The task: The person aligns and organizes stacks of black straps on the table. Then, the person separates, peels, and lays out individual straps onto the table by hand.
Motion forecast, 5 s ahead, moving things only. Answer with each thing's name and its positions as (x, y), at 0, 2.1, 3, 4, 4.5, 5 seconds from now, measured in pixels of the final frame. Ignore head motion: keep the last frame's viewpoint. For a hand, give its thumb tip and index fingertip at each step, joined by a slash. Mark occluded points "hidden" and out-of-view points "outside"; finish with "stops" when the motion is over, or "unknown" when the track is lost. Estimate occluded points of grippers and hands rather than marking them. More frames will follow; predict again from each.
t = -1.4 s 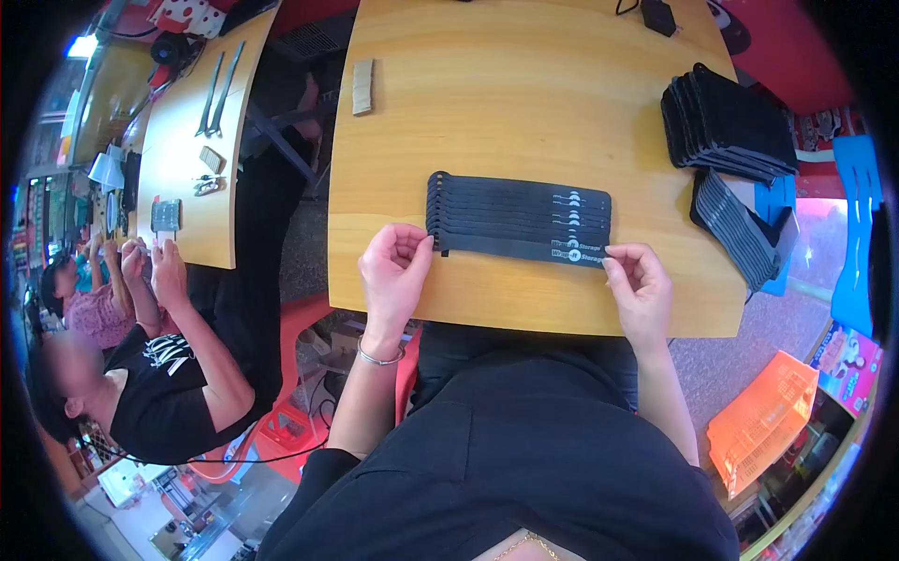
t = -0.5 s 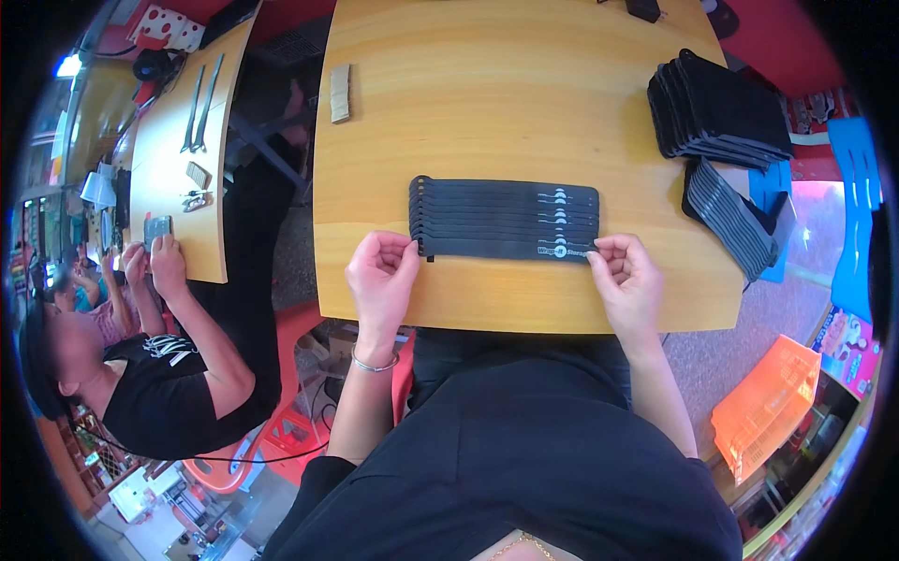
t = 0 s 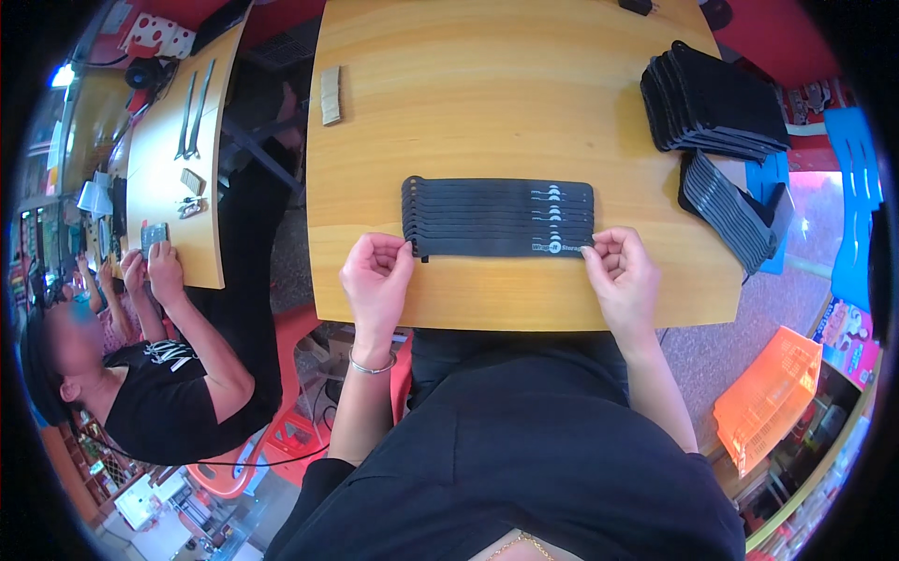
right hand: (590, 246)/(602, 236) (589, 248)/(602, 234) (587, 246)/(594, 241) (585, 250)/(592, 240) (531, 298)/(548, 250) (570, 280)/(580, 240)

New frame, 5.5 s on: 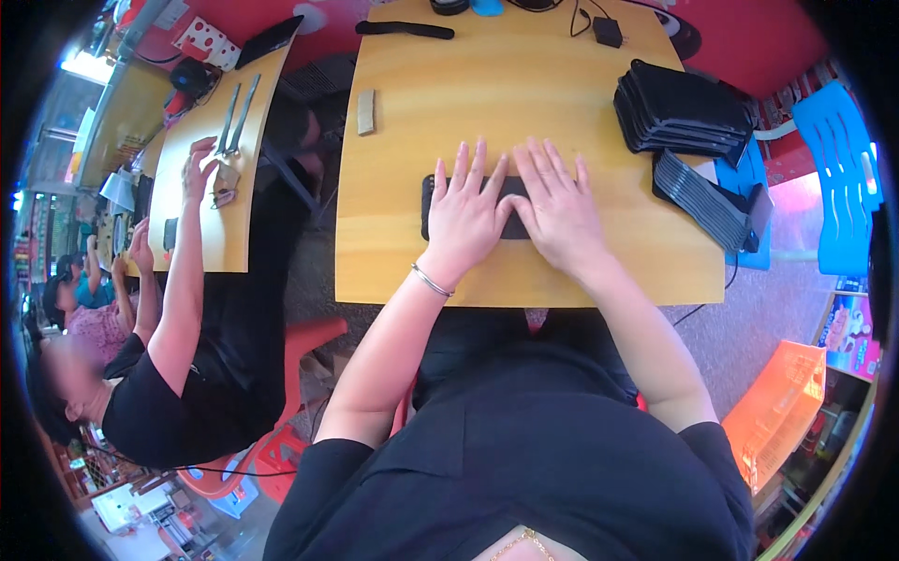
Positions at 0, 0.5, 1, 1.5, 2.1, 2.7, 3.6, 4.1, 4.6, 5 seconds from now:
stack of overlapping black straps with white logos: (506, 208) (509, 208) (505, 207) (486, 220) (537, 250) (559, 255) (471, 159) (466, 153) (473, 147) (474, 144)
small brown cardboard piece: (367, 112) (367, 112) (367, 112) (367, 112) (367, 112) (367, 112) (370, 115) (389, 97) (538, 277) (571, 307)
left hand: (516, 196)/(510, 153) (507, 211)/(483, 161) (508, 228)/(476, 173) (455, 215)/(411, 168) (456, 229)/(475, 225) (469, 219)/(490, 238) (427, 172)/(425, 148) (443, 181)/(435, 148) (446, 188)/(441, 150) (431, 180)/(429, 149)
right hand: (521, 202)/(529, 155) (551, 199)/(563, 161) (575, 187)/(582, 178) (515, 210)/(534, 193) (614, 225)/(619, 221) (641, 220)/(640, 218) (401, 113)/(383, 102) (402, 120)/(387, 106) (521, 173)/(514, 158) (605, 310)/(610, 292)

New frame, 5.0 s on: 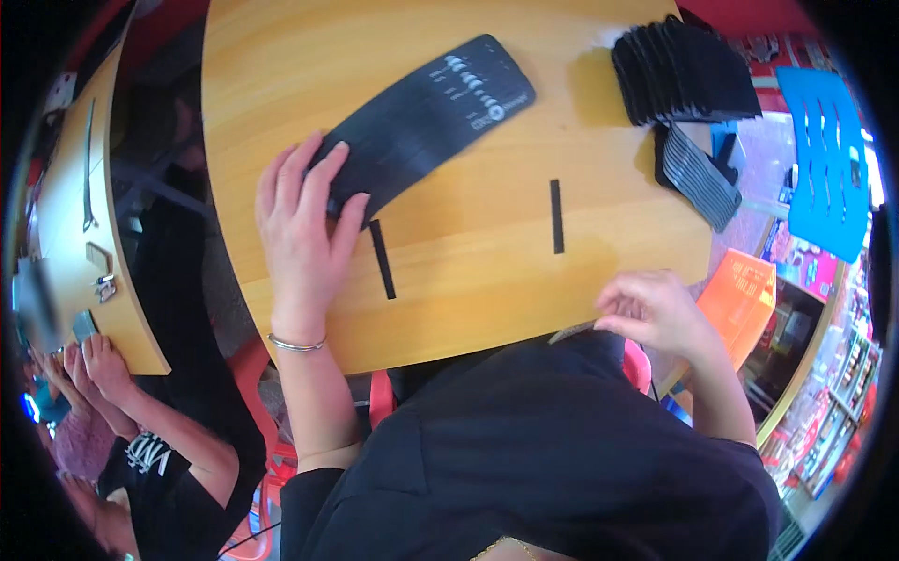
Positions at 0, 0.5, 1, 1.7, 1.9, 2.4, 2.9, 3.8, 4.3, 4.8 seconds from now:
stack of overlapping black straps with white logos: (414, 126) (411, 127) (413, 129) (424, 142) (414, 148) (404, 153) (404, 149) (390, 152) (396, 159) (413, 148)
small brown cardboard piece: (573, 331) (555, 331) (566, 246) (408, 143) (415, 150) (415, 152) (416, 147) (411, 145) (359, 172) (287, 199)
left hand: (357, 193)/(345, 148) (350, 189)/(336, 149) (354, 186)/(339, 144) (368, 195)/(370, 149) (369, 196)/(372, 152) (371, 197)/(371, 151) (366, 194)/(365, 148) (342, 199)/(332, 150) (344, 197)/(314, 133) (326, 206)/(304, 174)
right hand: (610, 328)/(611, 304) (585, 330)/(580, 324) (602, 262)/(606, 248) (447, 159)/(419, 124) (457, 161)/(428, 133) (445, 184)/(411, 110) (445, 183)/(411, 103) (445, 180)/(423, 125) (399, 198)/(366, 123) (365, 190)/(348, 162)

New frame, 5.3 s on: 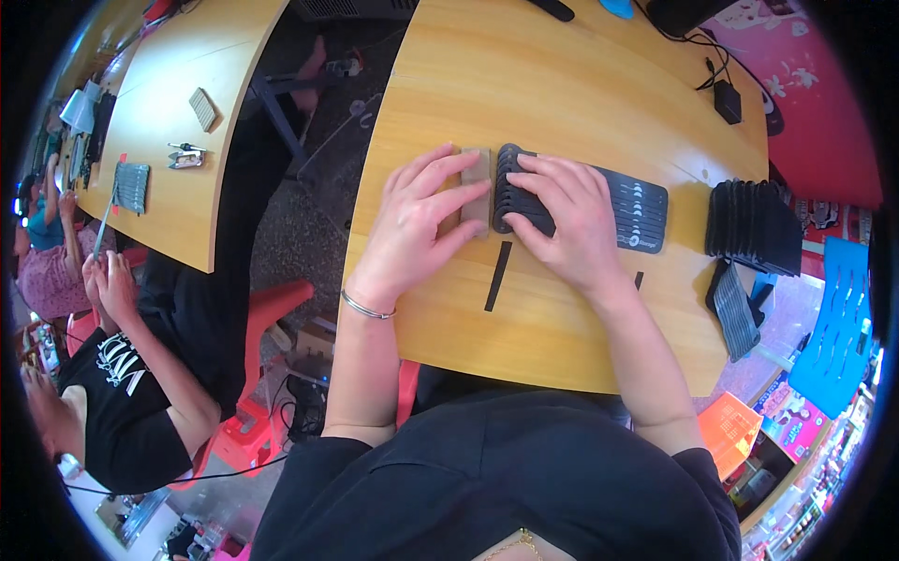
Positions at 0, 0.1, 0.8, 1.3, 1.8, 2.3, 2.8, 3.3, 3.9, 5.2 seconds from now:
stack of overlapping black straps with white logos: (583, 198) (583, 199) (585, 202) (587, 203) (588, 204) (588, 204) (576, 195) (656, 287) (658, 393) (627, 356)
small brown cardboard piece: (475, 191) (475, 191) (480, 191) (479, 190) (480, 189) (480, 191) (462, 171) (486, 188) stops
left hand: (475, 223)/(489, 183) (476, 225)/(489, 181) (485, 237)/(493, 189) (489, 235)/(490, 190) (489, 229)/(485, 191) (488, 232)/(486, 190) (476, 197)/(469, 145) (588, 268)/(598, 220) (652, 396)/(646, 379) (640, 380)/(662, 368)

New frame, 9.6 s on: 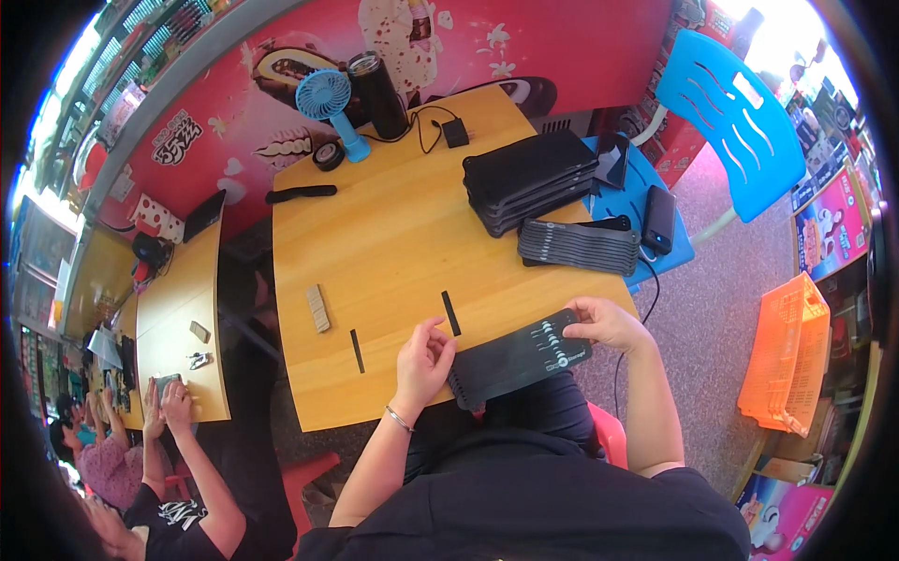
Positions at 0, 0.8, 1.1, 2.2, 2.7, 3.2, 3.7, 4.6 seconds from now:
stack of overlapping black straps with white logos: (521, 358) (522, 357) (522, 357) (520, 358) (520, 359) (520, 359) (520, 359) (527, 311)
right hand: (570, 331)/(564, 314) (570, 331)/(565, 316) (569, 331)/(565, 316) (569, 331)/(566, 317) (569, 331)/(565, 318) (569, 332)/(565, 319) (569, 332)/(565, 319) (590, 283)/(582, 266)

